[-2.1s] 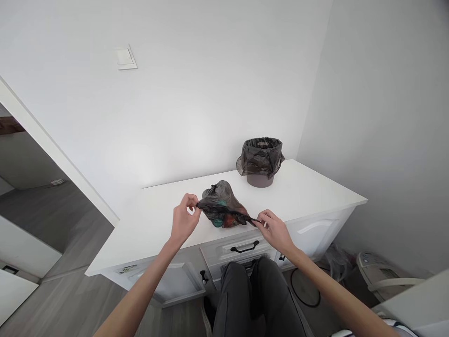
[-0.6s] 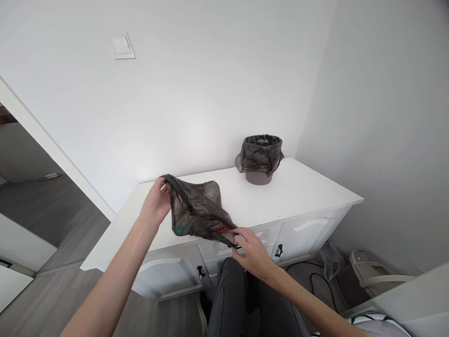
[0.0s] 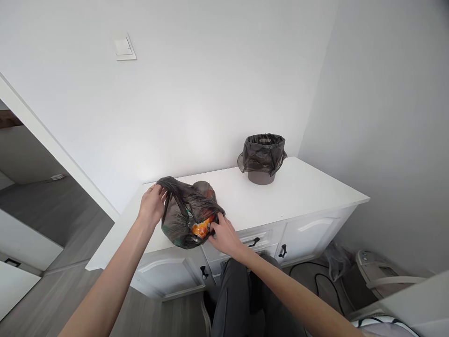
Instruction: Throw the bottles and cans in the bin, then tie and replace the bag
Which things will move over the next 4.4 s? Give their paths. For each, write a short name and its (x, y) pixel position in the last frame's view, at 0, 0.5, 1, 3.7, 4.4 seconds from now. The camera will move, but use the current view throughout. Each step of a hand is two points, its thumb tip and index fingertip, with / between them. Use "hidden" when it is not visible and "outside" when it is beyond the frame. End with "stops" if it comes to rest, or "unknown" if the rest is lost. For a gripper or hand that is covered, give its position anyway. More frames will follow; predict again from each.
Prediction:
loose black trash bag: (189, 213) (182, 204) (178, 206) (202, 209) (195, 209)
orange soda can: (202, 227) (202, 227) (202, 227) (230, 209) (225, 206)
left hand: (167, 183)/(164, 183) (181, 219)/(180, 213) (183, 230)/(175, 233) (169, 211)/(161, 205) (232, 212)/(225, 196)
right hand: (213, 237)/(212, 233) (204, 237)/(202, 222) (199, 235)/(192, 219) (225, 216)/(232, 201) (237, 206)/(231, 200)

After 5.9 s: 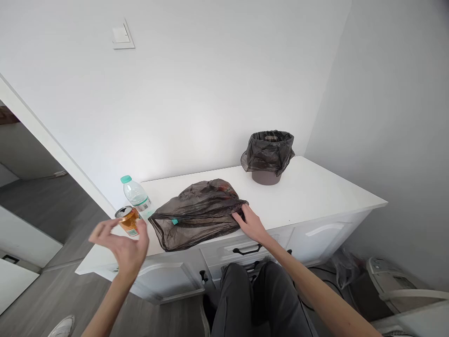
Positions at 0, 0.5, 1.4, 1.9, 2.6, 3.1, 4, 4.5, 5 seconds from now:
loose black trash bag: (199, 214) (200, 212) (200, 216) (200, 216) (204, 215) (201, 205) (201, 215) stops
clear bottle with teal cap: (187, 218) (163, 223) (113, 232) (111, 229) (107, 228) stops
orange soda can: hidden hidden hidden hidden hidden hidden (218, 204) (158, 207) (156, 210)
left hand: (144, 220)/(122, 217) (186, 220)/(182, 217) (86, 217)/(83, 208) (101, 206)/(96, 207) (171, 230)/(168, 219) (222, 204)/(236, 193) (220, 214)/(215, 193) (168, 203)/(151, 201) (166, 209)/(144, 202)
right hand: (235, 212)/(240, 217) (236, 212)/(240, 216) (236, 212)/(241, 217) (236, 213)/(241, 218) (236, 212)/(239, 216) (239, 209)/(238, 197) (240, 209)/(238, 201) stops

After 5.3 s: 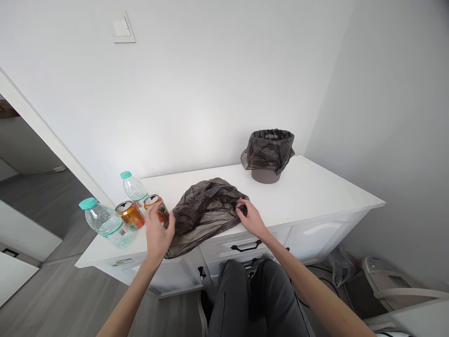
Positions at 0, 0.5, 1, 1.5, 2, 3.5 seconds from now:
loose black trash bag: (203, 214) (203, 215) (207, 213) (205, 239) (200, 250) (217, 216)
orange soda can: (156, 207) (146, 208) stops
left hand: (174, 212)/(160, 201) (171, 211)/(164, 207) (191, 219)/(179, 203) (161, 222)/(168, 223) (163, 254)/(176, 240) (189, 202)/(189, 197)
right hand: (238, 208)/(237, 202) (238, 208)/(237, 202) (235, 219)/(234, 212) (264, 255)/(257, 240) (212, 234)/(210, 222) (263, 220)/(261, 217)

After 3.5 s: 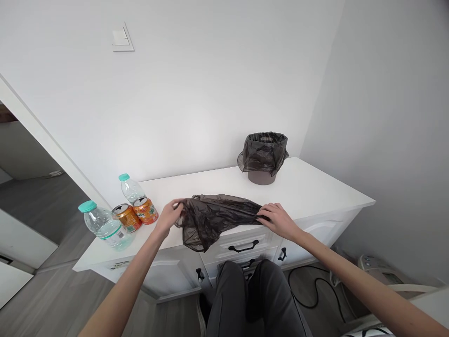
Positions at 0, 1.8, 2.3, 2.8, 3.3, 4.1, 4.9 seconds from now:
loose black trash bag: (214, 217) (220, 221) (212, 214) (218, 218) (224, 215) (228, 207) (282, 191)
left hand: (186, 204)/(186, 199) (228, 245)/(234, 246) (216, 240)/(220, 229) (203, 221)/(210, 206) (209, 225)/(212, 213) (186, 213)/(191, 212) (197, 213)/(200, 216)
right hand: (259, 220)/(257, 218) (224, 199)/(222, 201) (214, 216)/(217, 197) (228, 209)/(225, 200) (213, 220)/(211, 210) (221, 220)/(220, 209) (276, 202)/(274, 194)

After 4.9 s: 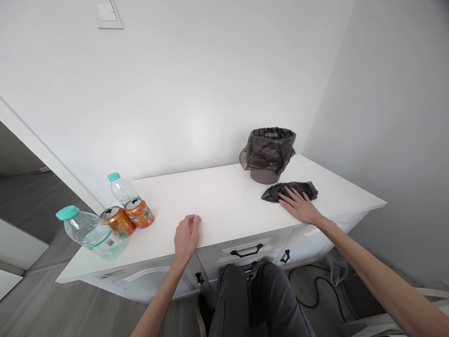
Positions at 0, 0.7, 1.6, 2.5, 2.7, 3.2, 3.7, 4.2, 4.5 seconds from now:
small bin with black liner: (269, 155) (269, 155) (235, 173) (212, 190) stops
clear bottle with teal cap: (123, 190) (123, 190) (123, 190) (123, 190) (123, 190) (123, 190) (123, 132) (197, 160) (196, 164)
left hand: (197, 217)/(200, 220) (196, 218)/(196, 219) (192, 220)/(194, 223) (190, 225)/(190, 227) (182, 218)/(183, 215) (125, 179)/(116, 168) (111, 127)/(109, 118) (200, 149)/(196, 148) (205, 168)/(202, 165)
right hand: (282, 204)/(279, 194) (286, 175)/(284, 158) (246, 165)/(245, 158) (255, 205)/(252, 206) stops

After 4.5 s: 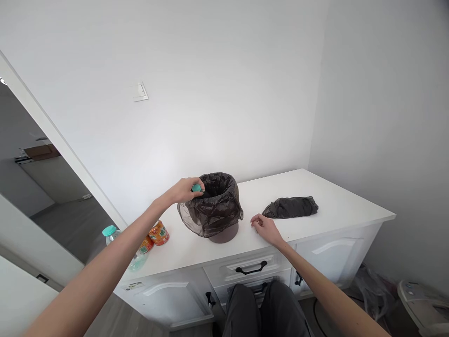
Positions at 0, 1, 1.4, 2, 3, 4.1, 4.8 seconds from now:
clear bottle with teal cap: (123, 247) (123, 247) (120, 255) hidden (207, 196) stops
orange soda can: (159, 233) (159, 233) (159, 233) hidden (160, 233) (211, 192) hidden
left hand: (204, 193)/(203, 190) (156, 213)/(154, 203) (117, 236)/(110, 231) unknown

